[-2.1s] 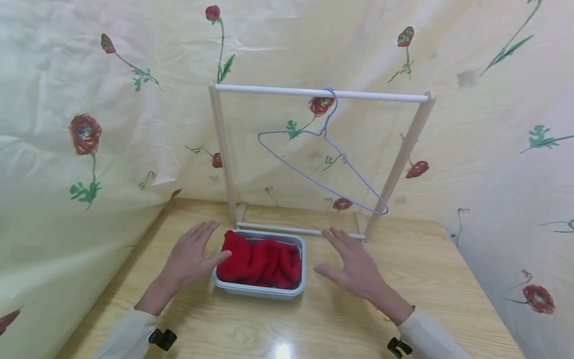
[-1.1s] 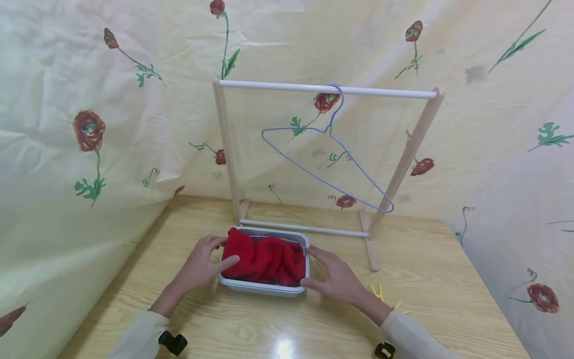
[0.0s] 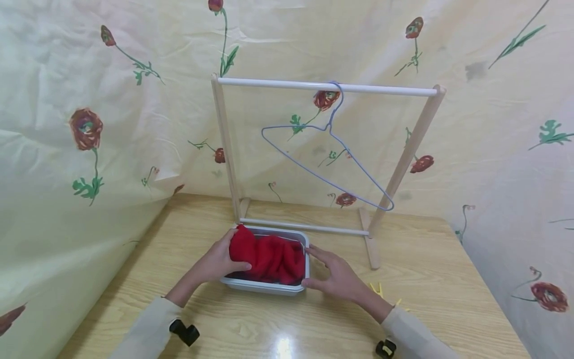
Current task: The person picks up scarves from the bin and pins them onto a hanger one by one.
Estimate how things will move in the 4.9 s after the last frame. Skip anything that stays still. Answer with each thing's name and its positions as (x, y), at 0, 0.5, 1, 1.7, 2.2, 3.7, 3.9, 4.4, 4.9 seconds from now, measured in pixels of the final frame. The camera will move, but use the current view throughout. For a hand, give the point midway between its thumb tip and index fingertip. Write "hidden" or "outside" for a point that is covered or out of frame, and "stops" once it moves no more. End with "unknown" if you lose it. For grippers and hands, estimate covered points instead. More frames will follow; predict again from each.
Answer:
red fringed scarf: (266, 256) (267, 257) (267, 258) (270, 257) (269, 256) (266, 254) (265, 252) (263, 247) (261, 242)
left hand: (258, 248) (261, 252) (261, 263) (268, 258) (265, 253) (258, 243) (258, 238) (258, 225) (256, 216)

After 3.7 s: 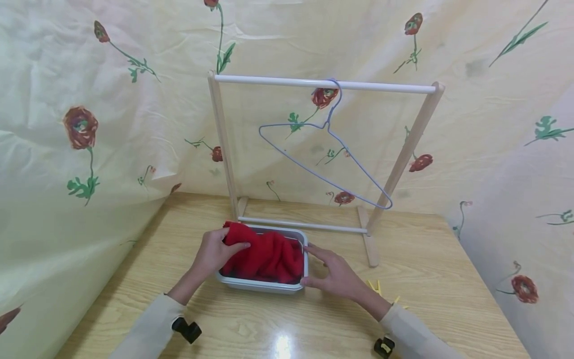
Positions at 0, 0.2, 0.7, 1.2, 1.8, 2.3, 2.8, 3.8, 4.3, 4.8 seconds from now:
red fringed scarf: (264, 253) (263, 252) (261, 247) (259, 242) (256, 234) (257, 224) (258, 219) (267, 217) stops
left hand: (255, 242) (256, 237) (255, 224) (254, 215) (250, 198) (247, 183) (250, 176) (259, 173) (259, 169) (261, 167)

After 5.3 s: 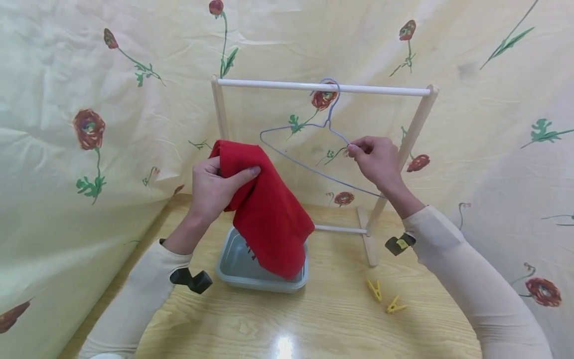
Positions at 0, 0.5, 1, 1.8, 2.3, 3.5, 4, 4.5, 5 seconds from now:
red fringed scarf: (267, 208) (269, 202) (279, 204) (295, 196) (299, 190) (294, 197) (301, 206) (298, 208) (296, 212)
blue wire hanger: (326, 149) (333, 135) (330, 168) (313, 204) (316, 221) (306, 219) (306, 215) (312, 204) (313, 187)
left hand: (261, 163) (263, 154) (271, 151) (291, 143) (297, 131) (298, 152) (319, 171) (301, 177) (283, 178)
right hand: (358, 148) (369, 137) (366, 167) (349, 199) (345, 216) (338, 213) (339, 210) (345, 204) (347, 192)

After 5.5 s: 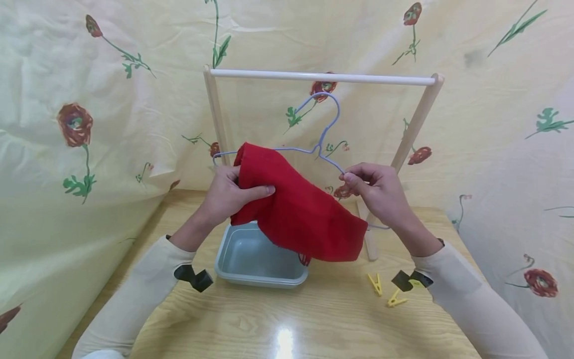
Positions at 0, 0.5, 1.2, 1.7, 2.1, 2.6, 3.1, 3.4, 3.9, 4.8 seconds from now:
red fringed scarf: (298, 209) (299, 210) (293, 217) (292, 217) (291, 221) (291, 223) (288, 223) (292, 221) (296, 221) (304, 224)
left hand: (281, 179) (282, 177) (275, 187) (265, 183) (269, 181) (267, 184) (264, 184) (263, 185) (253, 187) (275, 191)
right hand: (351, 178) (353, 177) (352, 177) (356, 168) (352, 173) (353, 174) (356, 173) (358, 171) stops

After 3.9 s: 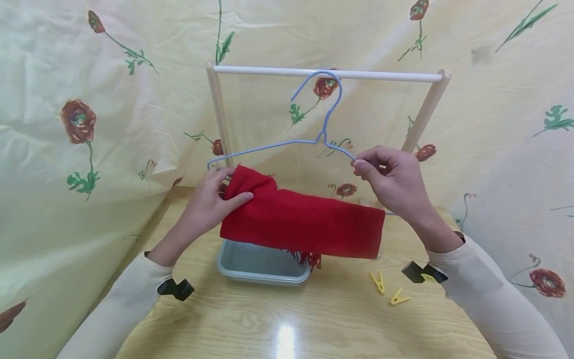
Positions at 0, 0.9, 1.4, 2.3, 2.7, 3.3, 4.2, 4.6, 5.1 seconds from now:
blue wire hanger: (317, 164) (317, 164) (309, 167) (303, 169) (306, 173) (305, 164) (297, 169) (296, 170) (301, 163)
left hand: (256, 185) (278, 189) (339, 210) (340, 201) (338, 206) (341, 214) (340, 191) (339, 195) (342, 208)
right hand: (363, 166) (362, 166) (355, 167) (350, 170) (350, 170) (353, 165) (344, 171) (343, 172) (346, 165)

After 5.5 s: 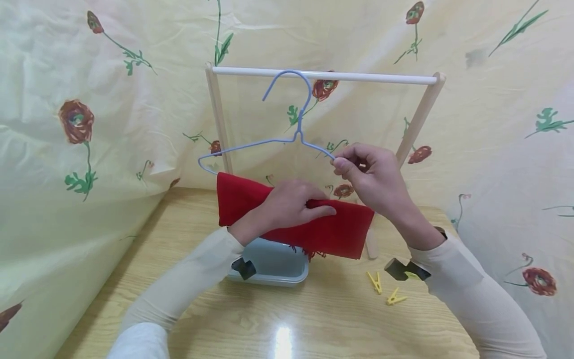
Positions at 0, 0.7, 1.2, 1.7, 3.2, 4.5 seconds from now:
red fringed scarf: (296, 223) (300, 226) (298, 227) (297, 227) (302, 230) (309, 233)
blue wire hanger: (297, 164) (299, 163) (296, 165) (291, 169) (300, 172) (306, 177)
left hand: (343, 211) (341, 213) (343, 212) (344, 210) (322, 215) (289, 212)
right hand: (343, 163) (345, 162) (344, 167) (339, 169) (345, 170) (351, 172)

